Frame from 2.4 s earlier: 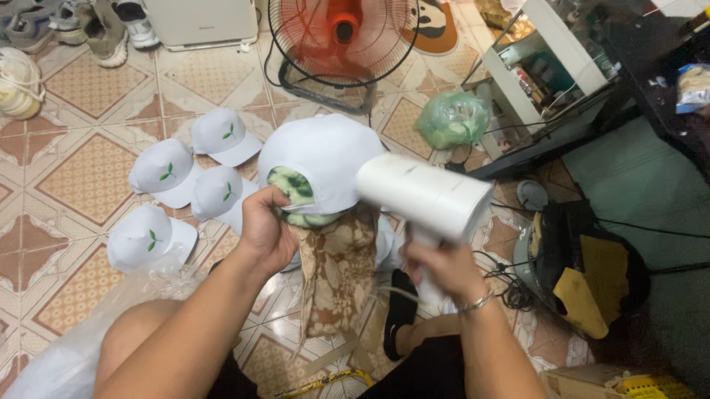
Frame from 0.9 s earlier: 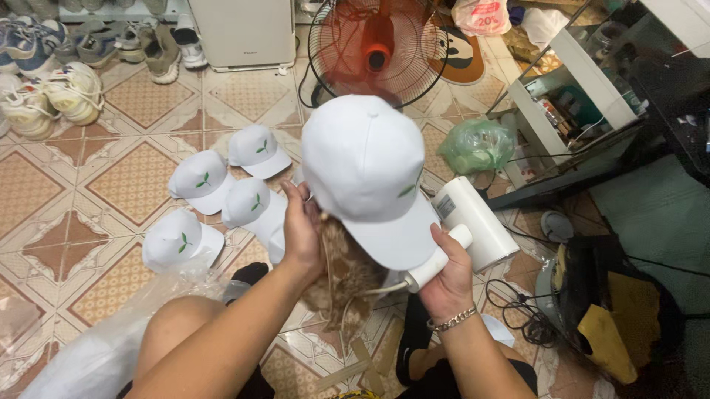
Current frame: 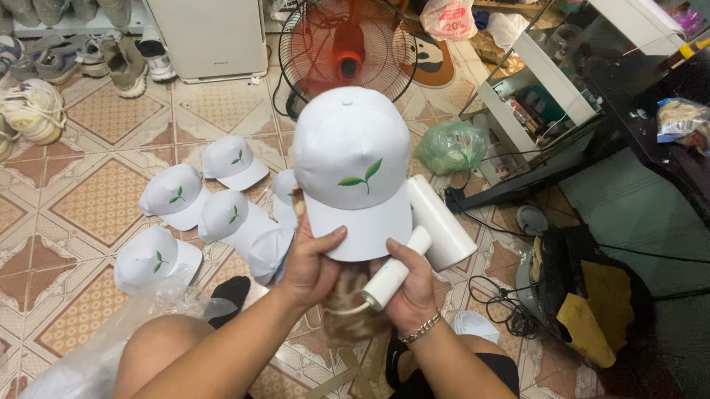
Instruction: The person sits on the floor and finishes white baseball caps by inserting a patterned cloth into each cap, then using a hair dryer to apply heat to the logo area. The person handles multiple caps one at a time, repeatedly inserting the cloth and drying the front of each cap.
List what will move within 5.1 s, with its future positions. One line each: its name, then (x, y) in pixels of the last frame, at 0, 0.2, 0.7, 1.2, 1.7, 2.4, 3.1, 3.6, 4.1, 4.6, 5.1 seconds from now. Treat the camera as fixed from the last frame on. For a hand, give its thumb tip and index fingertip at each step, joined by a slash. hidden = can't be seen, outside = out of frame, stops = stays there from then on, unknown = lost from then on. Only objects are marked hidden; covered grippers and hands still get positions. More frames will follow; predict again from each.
white baseball cap with green sprout logo: (352, 172) (337, 165) (358, 209) (355, 209) (345, 213) (343, 209) (315, 189) (317, 191) (313, 190) (314, 193) (323, 201)
white handheld dryer: (433, 231) (426, 227) (461, 214) (457, 217) (451, 225) (443, 218) (425, 216) (428, 218) (417, 226) (423, 220) (434, 214)
brown floral patterned cloth: (349, 301) (331, 300) (306, 318) (351, 317) (277, 316) (282, 317) (248, 287) (333, 282) (314, 317) (272, 301) (259, 285)
left hand: (341, 230)/(338, 194) (298, 214)/(312, 181) (275, 207)/(318, 199) (304, 250)/(334, 212) (330, 276)/(353, 245) (318, 275)/(334, 239) (308, 252)/(329, 240) (316, 258)/(331, 249) (317, 257)/(337, 247) (317, 261)/(337, 246) (324, 264)/(339, 261)
right hand: (391, 242)/(389, 226) (388, 244)/(388, 239) (422, 219)/(422, 216) (415, 226)/(422, 230) (404, 229)/(413, 237) (400, 228)/(408, 237) (399, 255)/(403, 247) (408, 261)/(410, 248) (410, 263)/(413, 252) (407, 263)/(411, 253) (413, 254)/(416, 249)

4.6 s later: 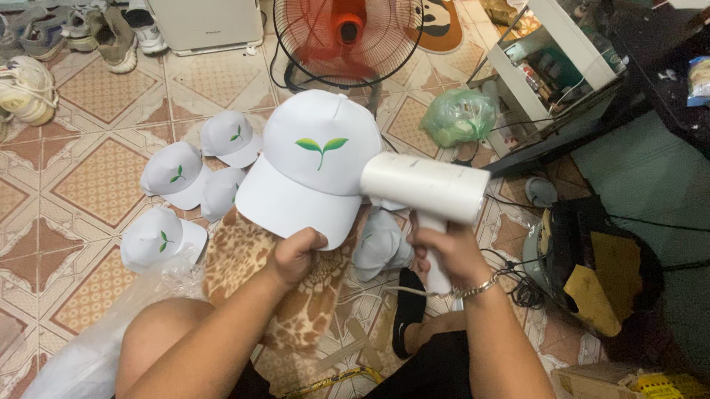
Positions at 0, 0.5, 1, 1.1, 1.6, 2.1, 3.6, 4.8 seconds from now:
white baseball cap with green sprout logo: (312, 167) (321, 176) (316, 174) (311, 169) (309, 167) (314, 172) (313, 172) (343, 173)
white handheld dryer: (426, 194) (439, 188) (433, 190) (418, 199) (434, 195) (412, 214) (424, 202) (422, 201)
brown floral patterned cloth: (272, 279) (257, 264) (274, 246) (329, 254) (310, 300) (305, 297) (263, 258) (264, 186)
left hand: (316, 238)/(337, 223) (323, 242)/(340, 238) (322, 240)/(337, 237) (318, 240)/(338, 231) (305, 234)/(326, 213) (307, 231)/(335, 205) (320, 236)/(331, 237) (320, 230)/(336, 180)

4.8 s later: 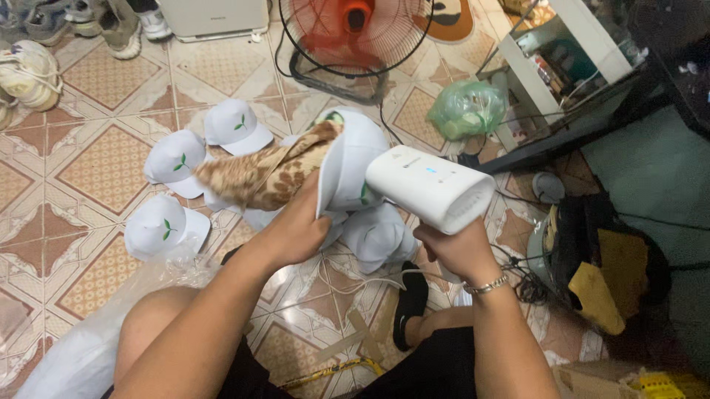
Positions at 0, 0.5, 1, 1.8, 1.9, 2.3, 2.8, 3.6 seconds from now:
white baseball cap with green sprout logo: (351, 161) (364, 159) (365, 165) (359, 176) (363, 178) (304, 164) (207, 145) (316, 253)
white handheld dryer: (430, 191) (440, 186) (441, 187) (436, 189) (440, 185) (435, 182) (304, 309) hidden
brown floral patterned cloth: (270, 172) (323, 168) (322, 173) (309, 187) (304, 200) (251, 227) (252, 257) (253, 324)
left hand: (325, 218)/(343, 167) (338, 233)/(360, 173) (339, 237)/(361, 178) (339, 243)/(355, 182) (340, 247)/(356, 184) (294, 195)/(303, 185) (201, 157)/(209, 146) (357, 288)/(361, 265)
right hand: (418, 232)/(420, 222) (428, 227)/(430, 215) (425, 225)/(428, 216) (419, 228)/(422, 219) (420, 224)/(422, 214) (412, 215)/(419, 213) (320, 328)/(322, 310) (350, 343)/(371, 305)

